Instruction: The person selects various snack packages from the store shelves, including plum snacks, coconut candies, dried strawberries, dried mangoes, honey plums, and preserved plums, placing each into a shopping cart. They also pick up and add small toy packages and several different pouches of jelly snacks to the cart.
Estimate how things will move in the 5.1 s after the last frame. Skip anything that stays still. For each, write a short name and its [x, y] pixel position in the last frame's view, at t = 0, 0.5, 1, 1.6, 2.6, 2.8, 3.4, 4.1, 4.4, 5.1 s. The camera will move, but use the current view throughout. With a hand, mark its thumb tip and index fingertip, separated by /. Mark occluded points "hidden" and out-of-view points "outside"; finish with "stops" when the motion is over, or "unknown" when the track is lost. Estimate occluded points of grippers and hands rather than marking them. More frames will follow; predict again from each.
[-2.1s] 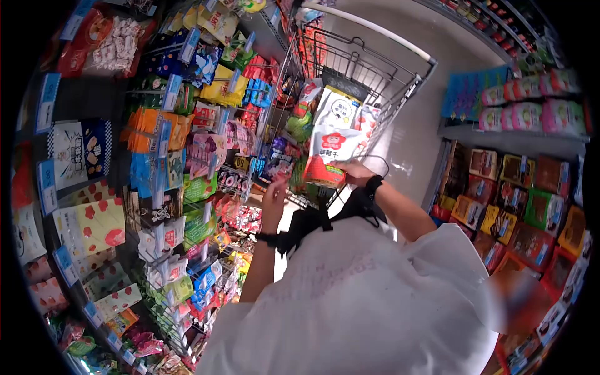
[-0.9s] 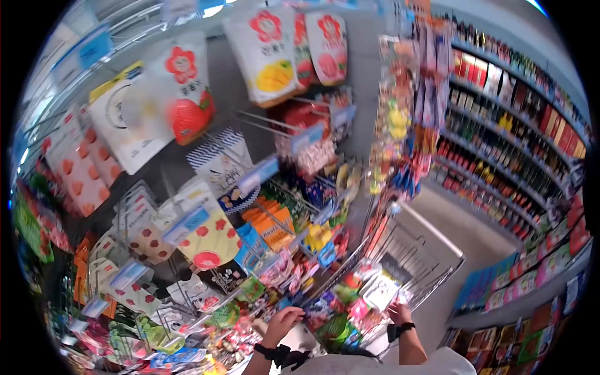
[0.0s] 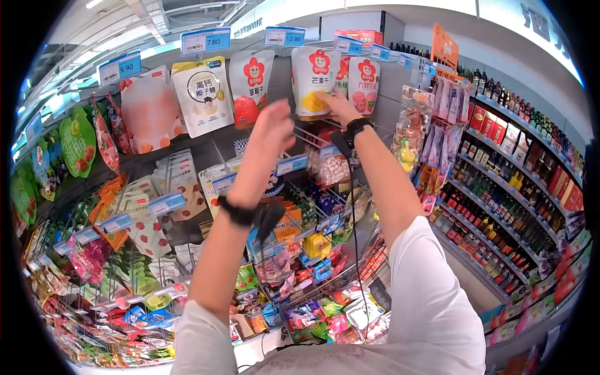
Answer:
white dried mango pouch: [315, 82] [349, 81] [371, 287] [379, 296] [358, 333] stops
red honey plum pouch: [342, 77] [342, 77] [342, 77] [342, 77] [342, 77] [342, 77] [342, 77] [331, 86] [343, 86] [413, 251]
wire shopping cart: [347, 300] [347, 300] [347, 300] [347, 300] [347, 300] [347, 300] [381, 297] [386, 292] [386, 293] [434, 272]
left hand: [288, 119]/[287, 105] [341, 86]/[329, 80] [369, 304]/[367, 296] [369, 308]/[365, 302] [351, 336]/[347, 327] [348, 331]/[345, 326] [364, 148]/[364, 146] [329, 90]/[322, 93] [342, 83]/[338, 83] [386, 252]/[386, 250]
right hand: [318, 91]/[330, 86] [363, 88]/[355, 88] [378, 301]/[371, 293] [415, 297]/[411, 291] [417, 356]/[415, 355] [403, 344]/[403, 343] [401, 277]/[396, 276] [433, 296]/[428, 296] [430, 300]/[426, 300] [406, 273]/[402, 263]

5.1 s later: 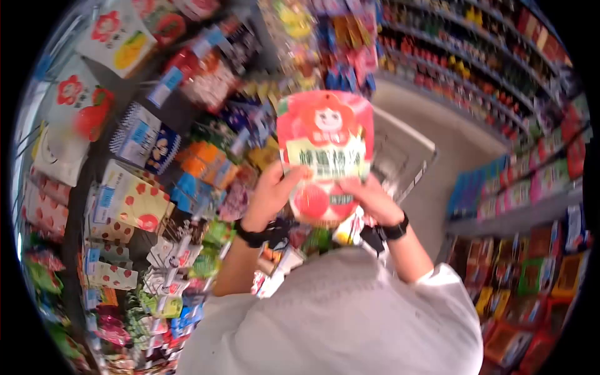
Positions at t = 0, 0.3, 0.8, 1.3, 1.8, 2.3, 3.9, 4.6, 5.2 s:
red honey plum pouch: [325, 157] [328, 178] [335, 177] [328, 199] [342, 206] [354, 186] stops
wire shopping cart: [380, 173] [380, 173] [380, 173] [380, 173] [380, 173] [370, 180] [388, 169] [400, 171] [400, 171]
left hand: [297, 164]/[301, 158] [318, 198]/[311, 179] [316, 200]/[314, 189] [315, 217]/[313, 213] [330, 225]/[319, 218] [304, 246]/[301, 243] [216, 150]/[225, 146] [163, 127]/[172, 121] [172, 117]/[184, 112]
right hand: [343, 178]/[337, 161] [335, 192]/[332, 182] [344, 188]/[340, 184] [384, 219]/[379, 223] [404, 237]/[401, 239] [380, 230]/[380, 225] [386, 167]/[386, 162] [160, 18]/[168, 18] [156, 11]/[156, 12]

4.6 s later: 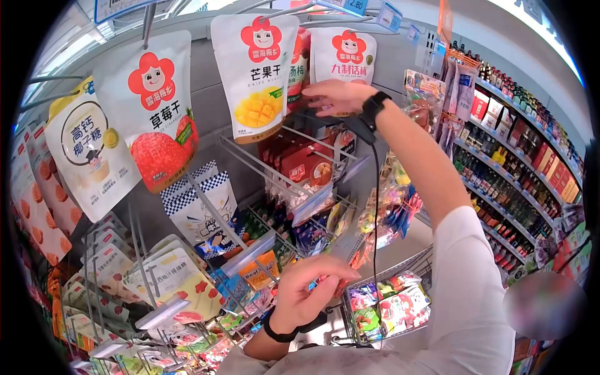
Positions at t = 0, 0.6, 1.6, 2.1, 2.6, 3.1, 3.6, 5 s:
red honey plum pouch: [298, 71] [307, 83] [429, 282] [439, 284] [408, 299] [401, 304] [398, 308] [398, 308]
wire shopping cart: [398, 298] [398, 298] [398, 298] [398, 298] [398, 298] [398, 298] [413, 293] [414, 289]
left hand: [335, 276]/[349, 273] [365, 277]/[373, 273] [415, 293]/[415, 283] [414, 285]/[412, 281] [394, 300]/[390, 298] [391, 306]/[380, 304] [363, 289]/[364, 289] [312, 232]/[349, 225]
right hand: [307, 87]/[303, 89] [318, 80]/[309, 77] [435, 284]/[429, 274] [445, 292]/[439, 291] [442, 324]/[436, 326] [461, 333]/[455, 334] [452, 304]/[449, 305] [352, 78]/[349, 71]

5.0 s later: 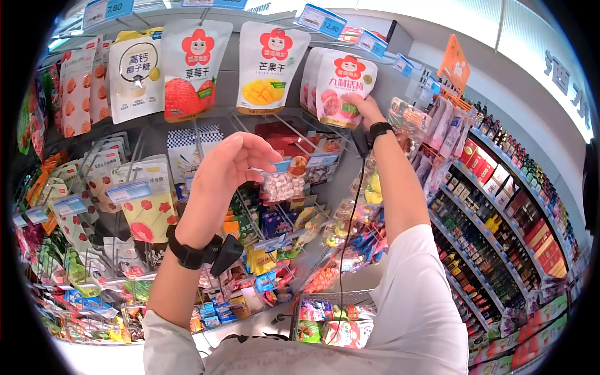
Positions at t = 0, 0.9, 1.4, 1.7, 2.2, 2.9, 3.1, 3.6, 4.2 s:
pink-white preserved plum pouch: [344, 89] [365, 277] [360, 326] [358, 332] [348, 307] stops
pink-white preserved plum pouch: [314, 82] [314, 82] [314, 82] [314, 82] [314, 82] [314, 82] [314, 82] [314, 82] [329, 90]
left hand: [236, 131]/[266, 148] [354, 279]/[353, 272] [353, 320]/[351, 318] [334, 337]/[331, 332] [311, 342]/[308, 341] [340, 272]/[345, 268] [349, 232]/[358, 224] [308, 179]/[319, 169] [326, 196]/[334, 187]
right hand: [346, 94]/[347, 89] [374, 290]/[373, 280] [376, 329]/[370, 330] [366, 336]/[365, 337] [356, 312]/[354, 313] [419, 265]/[413, 265] [404, 216]/[399, 210] [322, 88]/[314, 73] [338, 71]/[342, 70]

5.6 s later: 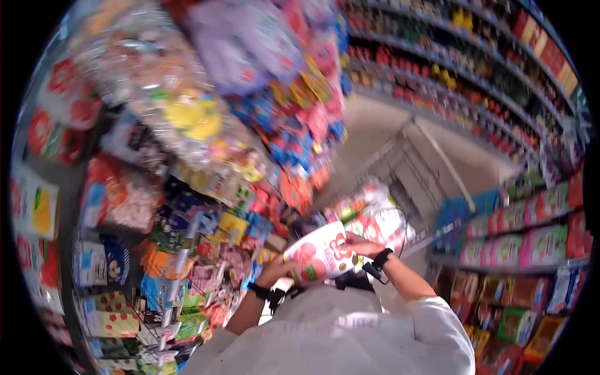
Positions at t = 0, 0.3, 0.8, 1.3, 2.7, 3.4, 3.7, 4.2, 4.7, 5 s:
pink-white preserved plum pouch: [320, 253] [344, 249] [348, 210] [346, 208] [342, 203] stops
clear packet with green toy: hidden hidden hidden hidden hidden hidden [106, 34] [160, 206] [240, 232] [247, 231]
clear packet with brown toy: [100, 48] [100, 48] [100, 48] [100, 48] [100, 48] [103, 47] [85, 32] [147, 217] [248, 246] [303, 257]
left hand: [298, 260]/[301, 253] [325, 237]/[326, 236] [332, 211]/[323, 209] [345, 226]/[344, 213] [160, 148]/[147, 133] [159, 137]/[154, 134] [154, 166]/[149, 150] [161, 229]/[164, 207] [241, 247]/[239, 226] [248, 244]/[250, 228]
right hand: [339, 245]/[334, 229] [365, 244]/[365, 241] [362, 207]/[365, 209] [359, 209]/[363, 208] [198, 118]/[207, 83] [137, 43]/[136, 55] [133, 26]/[117, 34] [190, 228]/[194, 205] [264, 252]/[267, 236] [316, 253]/[315, 244]

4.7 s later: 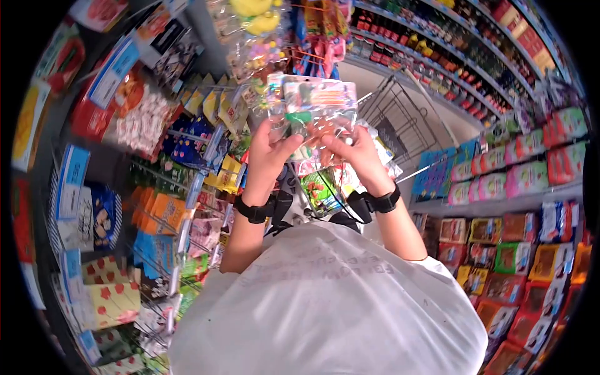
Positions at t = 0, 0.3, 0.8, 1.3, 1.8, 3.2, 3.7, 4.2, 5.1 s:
clear packet with green toy: [298, 120] [303, 122] [312, 127] [303, 130] [302, 139] [308, 141] [308, 132] [341, 108] [357, 99]
clear packet with brown toy: [326, 117] [375, 129] [383, 140] [373, 135] [368, 134] [374, 142] [398, 142] [422, 129] [398, 97]
left hand: [300, 134]/[293, 117] [305, 134]/[304, 120] [308, 133]/[315, 125] [300, 127]/[305, 127] [299, 135]/[303, 136] [300, 141]/[305, 135] [318, 123]/[324, 129] [361, 103]/[359, 109] [348, 88]/[356, 92]
right hand: [328, 137]/[325, 124] [375, 139]/[369, 134] [383, 148]/[379, 143] [374, 143]/[368, 138] [375, 141]/[367, 137] [382, 152]/[372, 142] [406, 140]/[392, 137] [425, 115]/[414, 124] [405, 110]/[398, 101]

